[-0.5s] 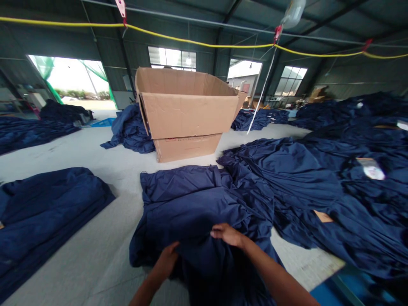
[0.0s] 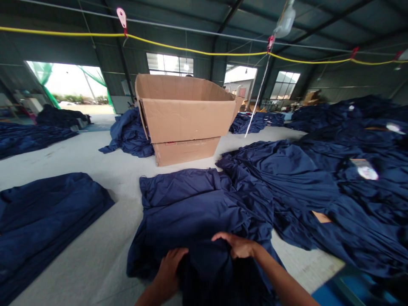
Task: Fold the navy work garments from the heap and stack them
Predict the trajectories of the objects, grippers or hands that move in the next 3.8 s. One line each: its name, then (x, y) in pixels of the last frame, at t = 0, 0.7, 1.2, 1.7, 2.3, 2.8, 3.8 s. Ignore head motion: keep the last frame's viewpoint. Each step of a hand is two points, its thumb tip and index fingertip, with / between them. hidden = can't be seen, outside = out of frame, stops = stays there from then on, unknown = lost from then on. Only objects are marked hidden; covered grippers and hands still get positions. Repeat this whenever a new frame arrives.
navy work garment with hang tag: (196, 234) (190, 229) (189, 226) (191, 223) (192, 226) stops
left hand: (175, 276)/(188, 250) (176, 235)/(170, 230) (153, 241)/(151, 235) (150, 244)/(149, 238) (159, 237)/(163, 231) (166, 257)/(174, 250) (182, 255)/(187, 252)

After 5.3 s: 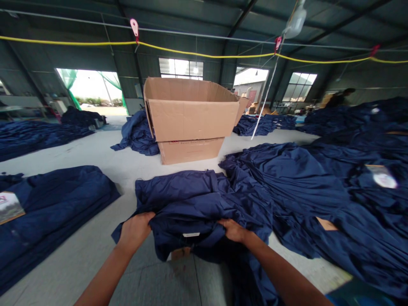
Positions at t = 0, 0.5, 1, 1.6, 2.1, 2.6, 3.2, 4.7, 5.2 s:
navy work garment with hang tag: (189, 223) (188, 220) (177, 227) (174, 217) (172, 219) (170, 218) (177, 220) (166, 225) (137, 249)
right hand: (221, 231)/(211, 223) (233, 196)/(227, 196) (204, 190)/(202, 190) (193, 190)/(192, 185) (185, 196)/(186, 190) (175, 199)/(172, 200) (196, 195)/(195, 188) unknown

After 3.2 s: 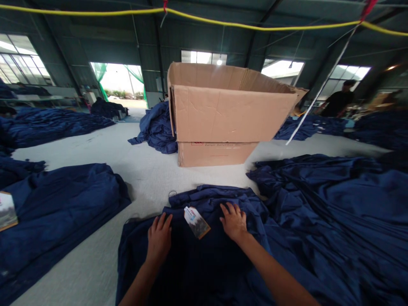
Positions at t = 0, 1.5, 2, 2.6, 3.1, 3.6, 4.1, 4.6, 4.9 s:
navy work garment with hang tag: (199, 259) (183, 271) (143, 304) outside outside outside outside outside outside
left hand: (167, 230)/(172, 218) (125, 253)/(125, 239) unknown

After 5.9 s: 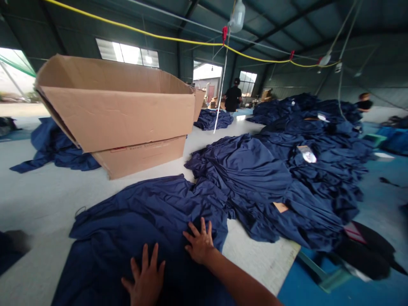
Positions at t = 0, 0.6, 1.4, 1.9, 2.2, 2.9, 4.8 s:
navy work garment with hang tag: (153, 238) (161, 248) (159, 246) (158, 241) (161, 235) (168, 240) (146, 263)
left hand: (158, 261)/(157, 245) outside outside/(144, 290) outside unknown
right hand: (183, 247)/(182, 231) (211, 283)/(189, 283) (203, 279)/(185, 265) (118, 286)/(110, 263) (117, 274)/(116, 259) (155, 231)/(156, 217) (187, 235)/(177, 221)

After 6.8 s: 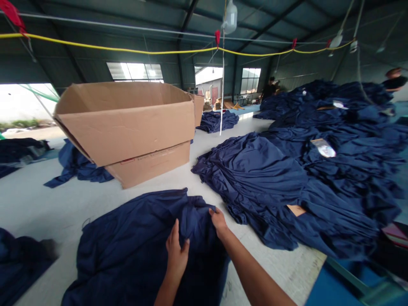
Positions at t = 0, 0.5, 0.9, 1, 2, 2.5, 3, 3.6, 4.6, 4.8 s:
navy work garment with hang tag: (150, 251) (148, 278) (149, 277) (148, 278) (167, 272) (167, 274) (166, 268) (162, 274) stops
left hand: (186, 238)/(179, 220) (102, 286)/(107, 284) (103, 287)/(99, 286) (81, 304)/(70, 305) (138, 287)/(133, 269) outside/(162, 305) outside unknown

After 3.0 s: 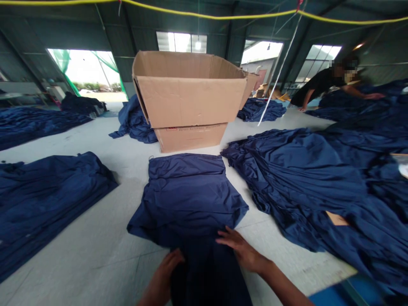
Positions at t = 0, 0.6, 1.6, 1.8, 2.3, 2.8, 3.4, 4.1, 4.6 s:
navy work garment with hang tag: (193, 217) (190, 218) (190, 217) (191, 217) (190, 216) (189, 217) (187, 217) (187, 206) (188, 183)
right hand: (234, 249)/(217, 240) (232, 222)/(224, 221) (229, 208)/(223, 196) (226, 201)/(223, 196) (233, 208)/(229, 204) (242, 225)/(233, 216) (206, 218)/(204, 206) (204, 202)/(206, 196) (213, 179)/(214, 176)

